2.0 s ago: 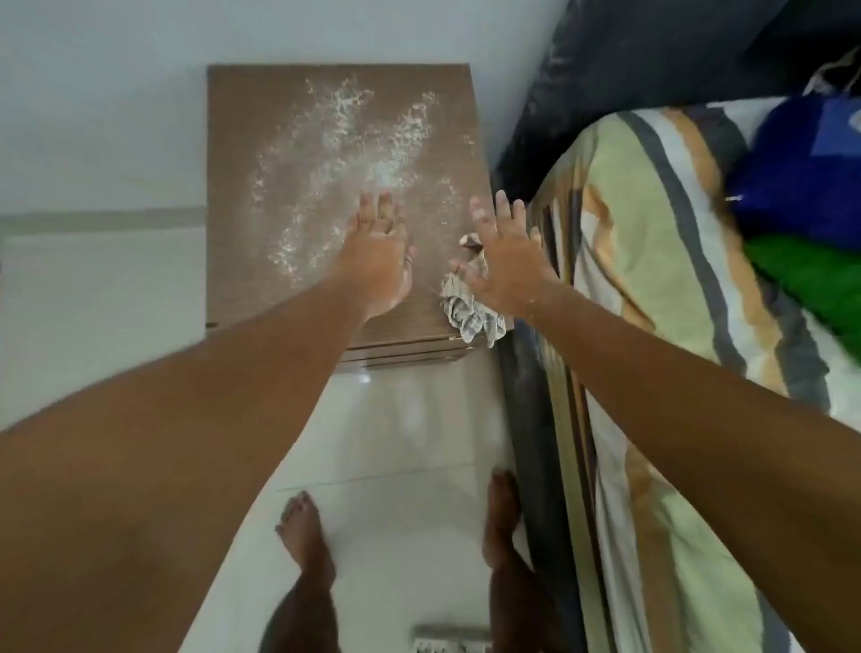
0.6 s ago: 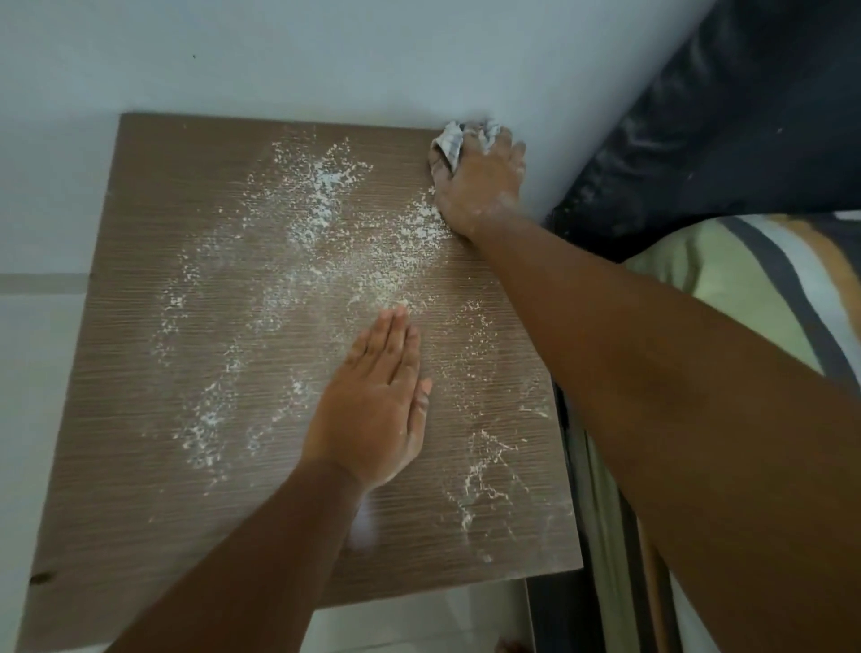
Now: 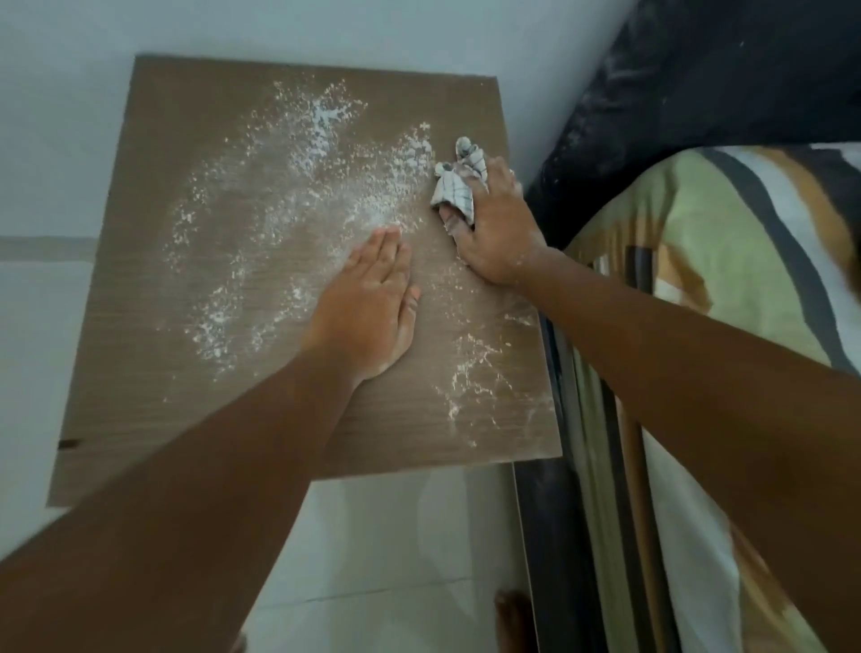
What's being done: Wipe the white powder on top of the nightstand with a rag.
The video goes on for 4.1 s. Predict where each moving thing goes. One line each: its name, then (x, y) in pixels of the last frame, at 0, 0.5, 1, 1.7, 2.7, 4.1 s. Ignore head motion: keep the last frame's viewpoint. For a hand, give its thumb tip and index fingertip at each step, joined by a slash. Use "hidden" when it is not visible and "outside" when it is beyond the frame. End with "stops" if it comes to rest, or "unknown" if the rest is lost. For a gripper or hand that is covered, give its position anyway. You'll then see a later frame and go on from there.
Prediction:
white checkered rag: (460, 182) (468, 357) (480, 491) (447, 183) (379, 147) (359, 529)
left hand: (411, 283)/(400, 238) (408, 283)/(402, 233) (409, 287)/(401, 237) (328, 218)/(321, 175) (328, 221)/(320, 180) (291, 188)/(285, 150)
right hand: (443, 208)/(460, 167) (463, 390)/(456, 325) (487, 516)/(456, 456) (436, 216)/(440, 159) (386, 196)/(384, 153) (379, 530)/(323, 484)

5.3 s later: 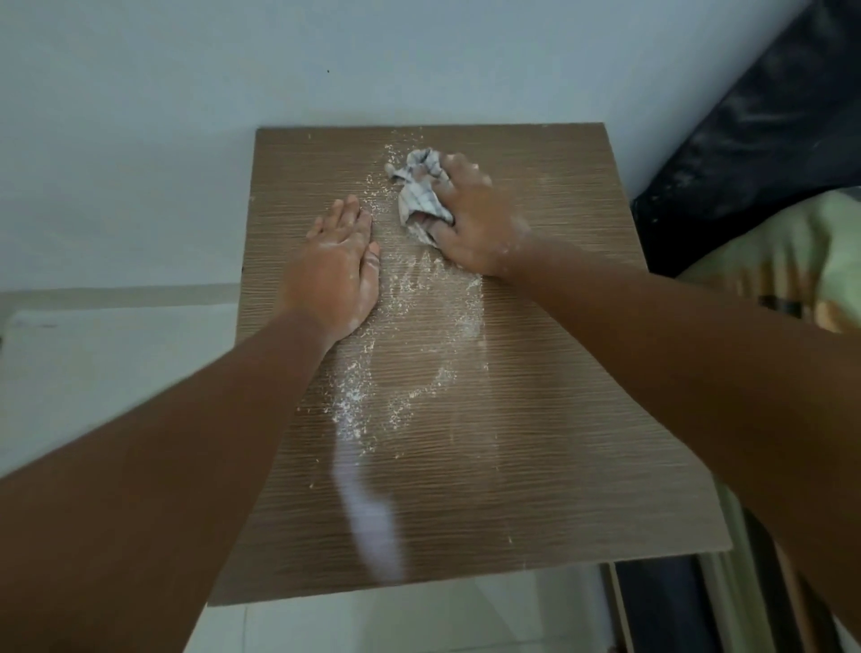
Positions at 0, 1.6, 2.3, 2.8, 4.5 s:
white checkered rag: (422, 191) hidden (423, 136) (350, 197) (334, 636)

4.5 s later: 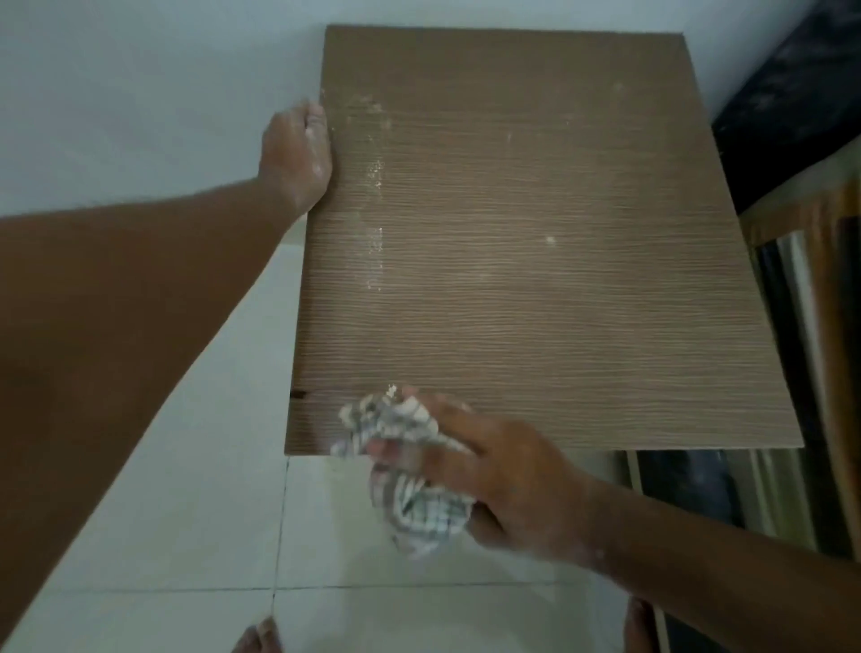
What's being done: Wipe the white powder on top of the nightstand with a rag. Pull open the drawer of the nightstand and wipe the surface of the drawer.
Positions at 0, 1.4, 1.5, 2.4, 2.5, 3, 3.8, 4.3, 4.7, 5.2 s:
white checkered rag: (410, 478) (336, 81) (335, 100) (336, 364) (337, 390) (348, 464) (349, 550) (270, 449) (366, 530) (356, 515)
tall wood-grain drawer: hidden hidden hidden (401, 490) (401, 490) (401, 490) (435, 496) (460, 492) (524, 510) (501, 517)
left hand: (304, 78)/(324, 121) (308, 124)/(331, 138) (305, 134)/(326, 142) (294, 336)/(318, 359) (293, 362)/(322, 378) (280, 448)/(318, 442) (315, 464)/(305, 441) (320, 464)/(304, 445) (316, 463)/(314, 449) (320, 500)/(307, 479)
right hand: (427, 490)/(377, 441) (337, 111)/(343, 82) (342, 134)/(344, 103) (360, 412)/(347, 356) (362, 443)/(351, 386) (399, 496)/(356, 460) (365, 547)/(332, 554) (281, 446)/(306, 454) (394, 535)/(371, 527) (371, 520)/(335, 505)

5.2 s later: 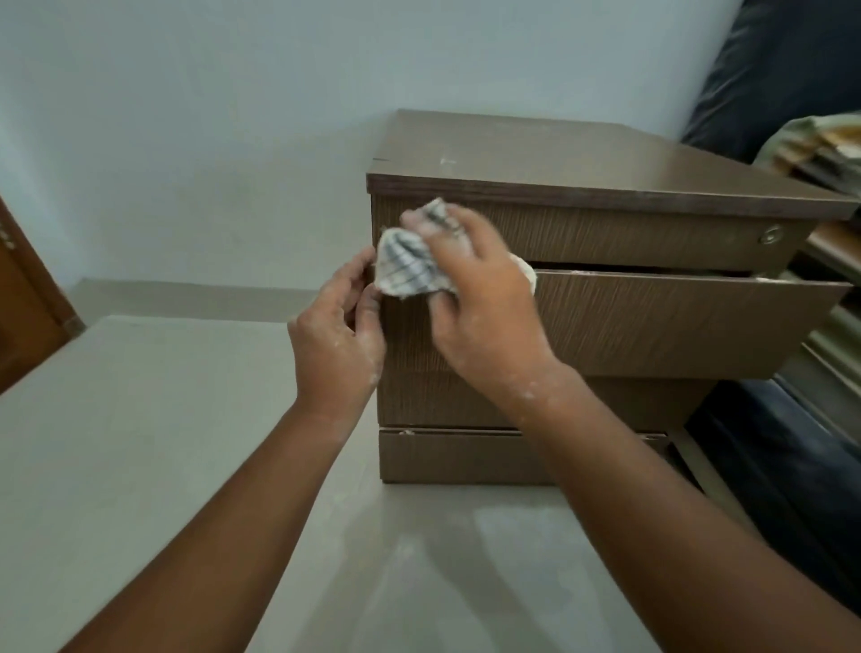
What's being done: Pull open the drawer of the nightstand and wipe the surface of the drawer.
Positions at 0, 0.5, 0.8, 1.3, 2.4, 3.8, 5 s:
white checkered rag: (424, 259) (463, 272) (615, 271) (811, 274) (443, 305) (744, 325) (499, 379)
tall wood-grain drawer: (585, 323) (593, 323) (586, 325) (567, 323) (578, 305) (559, 304) (559, 304)
wood-grain drawer: (525, 401) (525, 401) (525, 401) (525, 401) (525, 401) (532, 398) (574, 420)
left hand: (373, 287)/(367, 249) (384, 279)/(374, 246) (390, 278)/(382, 248) (377, 272)/(368, 251) (376, 300)/(370, 238) (384, 377)/(386, 353) (386, 392)/(385, 363)
right hand: (436, 286)/(408, 214) (463, 288)/(474, 266) (612, 280)/(621, 268) (826, 282)/(814, 271) (427, 324)/(414, 282) (723, 344)/(763, 334) (499, 398)/(505, 372)

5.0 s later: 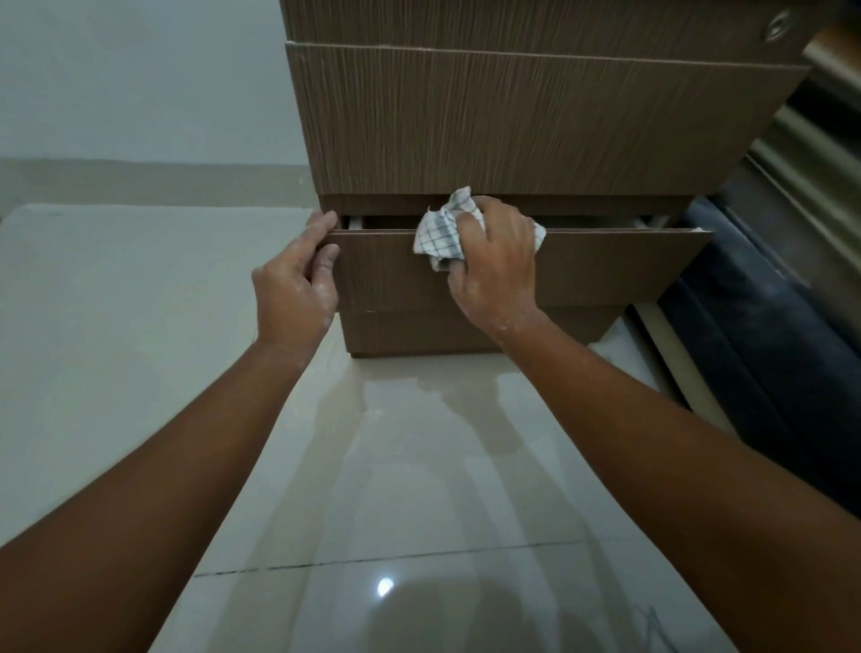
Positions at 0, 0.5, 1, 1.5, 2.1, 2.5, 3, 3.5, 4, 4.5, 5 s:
white checkered rag: (455, 232) (619, 230) (731, 235) (589, 196) (384, 249) (499, 256) (607, 253) (683, 273) (538, 276) (350, 321) (415, 324)
wood-grain drawer: (531, 269) (502, 271) (506, 271) (500, 256) (504, 253) (493, 255) stops
wood-grain drawer: (478, 334) (478, 334) (478, 334) (478, 334) (478, 334) (478, 334) (478, 334) (482, 326) (482, 333) (486, 346) (494, 345)
left hand: (329, 248)/(325, 215) (332, 249)/(328, 218) (329, 261)/(306, 206) (328, 244)/(301, 206) (342, 262)/(318, 209) (338, 278)/(333, 206) (343, 277)/(335, 206) (355, 329)/(344, 300) (339, 322)/(342, 307) (324, 354)/(333, 350) (340, 335)/(333, 308)
right hand: (455, 252)/(462, 225) (617, 254)/(626, 226) (729, 252)/(744, 229) (583, 211)/(590, 170) (374, 264)/(355, 231) (480, 272)/(474, 234) (576, 276)/(607, 225) (674, 284)/(705, 271) (524, 299)/(552, 258) (354, 346)/(347, 305) (428, 348)/(420, 319)

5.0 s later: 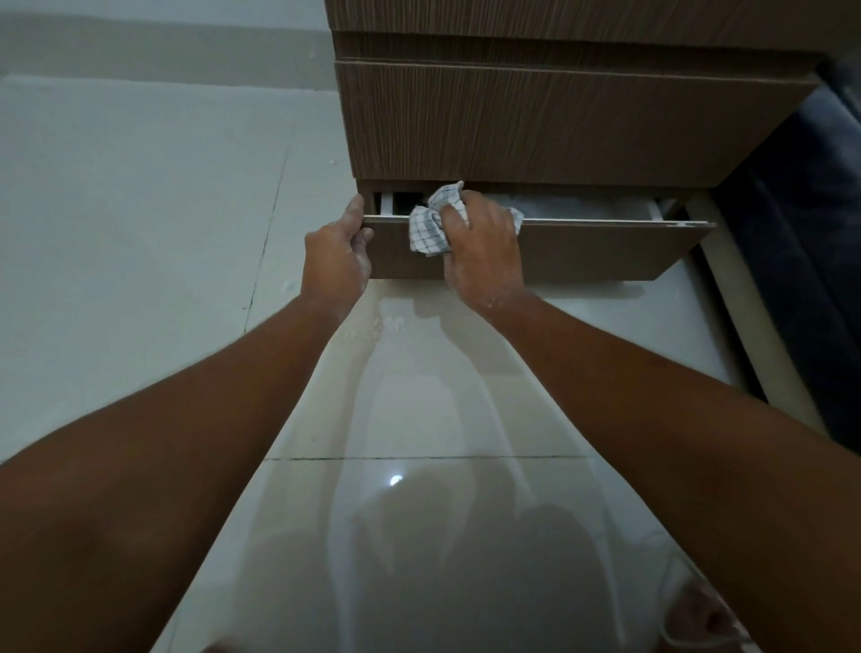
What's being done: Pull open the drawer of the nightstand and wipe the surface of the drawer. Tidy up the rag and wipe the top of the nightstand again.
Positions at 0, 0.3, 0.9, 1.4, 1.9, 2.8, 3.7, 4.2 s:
white checkered rag: (444, 222) (541, 224) (700, 224) (675, 228) (432, 219) (573, 234) (621, 281) (485, 217)
wood-grain drawer: (531, 250) (520, 253) (518, 243) (517, 236) stops
right hand: (457, 251)/(450, 216) (544, 255)/(544, 217) (702, 246)/(711, 217) (668, 252)/(683, 210) (427, 230)/(437, 193) (563, 245)/(569, 210) (618, 280)/(625, 268) (498, 217)/(493, 190)

